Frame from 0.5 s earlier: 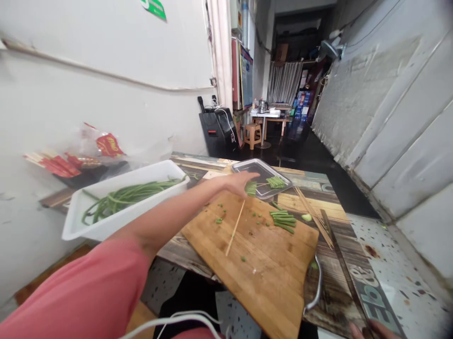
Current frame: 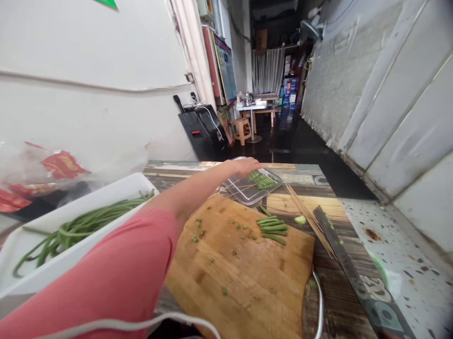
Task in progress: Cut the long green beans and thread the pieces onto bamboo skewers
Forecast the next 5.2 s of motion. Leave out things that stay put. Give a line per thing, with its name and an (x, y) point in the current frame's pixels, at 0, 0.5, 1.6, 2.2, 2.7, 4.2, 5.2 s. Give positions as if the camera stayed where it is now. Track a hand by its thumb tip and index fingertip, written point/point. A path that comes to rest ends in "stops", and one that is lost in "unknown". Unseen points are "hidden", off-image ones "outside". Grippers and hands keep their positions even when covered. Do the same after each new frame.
bunch of cut green bean pieces: (272, 229) (272, 229) (276, 229) (254, 277) (230, 235) (205, 214) (212, 241)
left hand: (244, 175)/(266, 167) (238, 171)/(251, 165) (274, 241)/(275, 227) (246, 280)/(256, 265) (223, 240)/(230, 227) (188, 225)/(198, 203) (208, 261)/(207, 223)

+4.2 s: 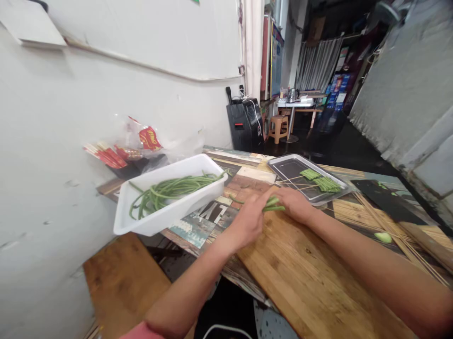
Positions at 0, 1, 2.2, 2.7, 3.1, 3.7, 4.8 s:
bunch of cut green bean pieces: (273, 204) (281, 230) (283, 232) (282, 235) stops
left hand: (262, 212)/(274, 193) (282, 253)/(277, 214) (290, 253)/(283, 222) (274, 223)/(284, 220) (279, 227)/(284, 227) (278, 227)/(281, 232) (271, 224)/(276, 221)
right hand: (273, 200)/(271, 203) (303, 243)/(298, 240) (297, 245)/(289, 228) (302, 248)/(290, 243) (298, 249)/(290, 245) (293, 256)/(292, 252) (285, 246)/(280, 225)

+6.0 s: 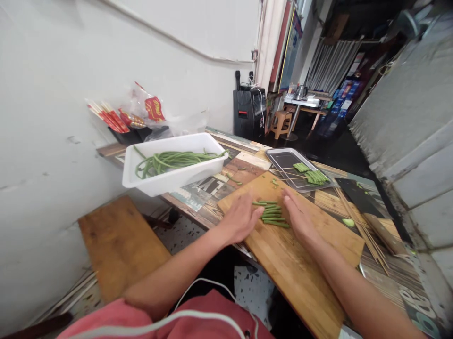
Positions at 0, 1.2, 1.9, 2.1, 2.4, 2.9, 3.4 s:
left hand: (261, 207)/(253, 189) (262, 229)/(251, 200) (274, 234)/(256, 205) (274, 234)/(256, 204) (274, 235)/(256, 204) (270, 232)/(252, 199) (278, 231)/(256, 197)

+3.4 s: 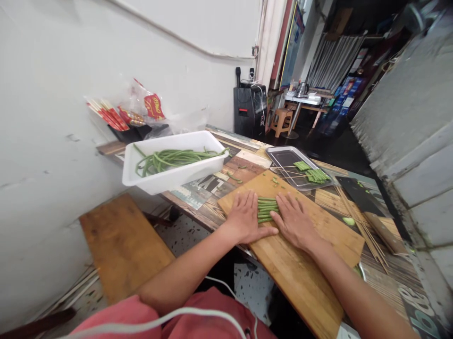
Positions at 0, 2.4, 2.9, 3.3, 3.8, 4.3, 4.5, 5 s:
bamboo skewer: hidden (345, 199) (337, 193) (345, 200) (317, 274) (306, 267) (298, 259) (290, 256)
left hand: (278, 229)/(256, 195) (272, 222)/(277, 209) (272, 220)/(276, 214) (271, 219)/(272, 219) (271, 221)/(270, 221) stops
right hand: (272, 212)/(277, 197) (338, 212)/(337, 213) (335, 206)/(337, 212) (346, 207)/(349, 212) (341, 327)/(323, 301) (323, 294)/(316, 291) (322, 298)/(309, 271) (317, 300)/(302, 266)

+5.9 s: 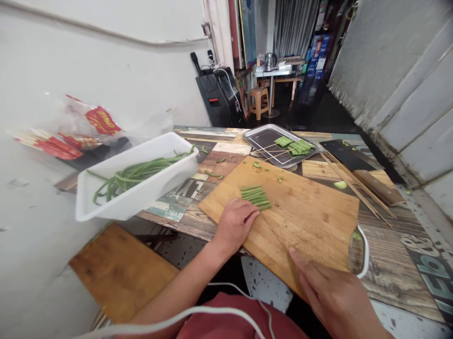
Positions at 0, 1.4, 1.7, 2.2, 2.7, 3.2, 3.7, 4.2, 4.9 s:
bamboo skewer: (280, 237) (278, 236) (277, 235) (273, 238) (273, 235) (271, 230) stops
left hand: (258, 211)/(261, 213) (258, 211)/(260, 211) (258, 211)/(261, 212) (259, 211)/(262, 213) (258, 211)/(261, 211) (256, 209)/(259, 210) (253, 203)/(257, 204) stops
right hand: (302, 271)/(289, 250) (298, 268)/(286, 249) (299, 265)/(283, 249) (290, 256)/(279, 263) (292, 259)/(279, 255) (286, 250)/(273, 245) (289, 254)/(276, 241) stops

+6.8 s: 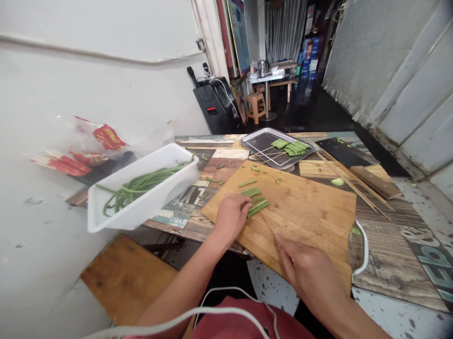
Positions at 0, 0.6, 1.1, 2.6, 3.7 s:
left hand: (250, 204)/(253, 204) (249, 203)/(255, 203) (249, 204)/(254, 202) (249, 204)/(255, 204) (257, 211)/(260, 212)
right hand: (285, 248)/(274, 237) (285, 248)/(274, 236) (285, 247)/(274, 237) (281, 243)/(272, 241) (278, 240)/(271, 240)

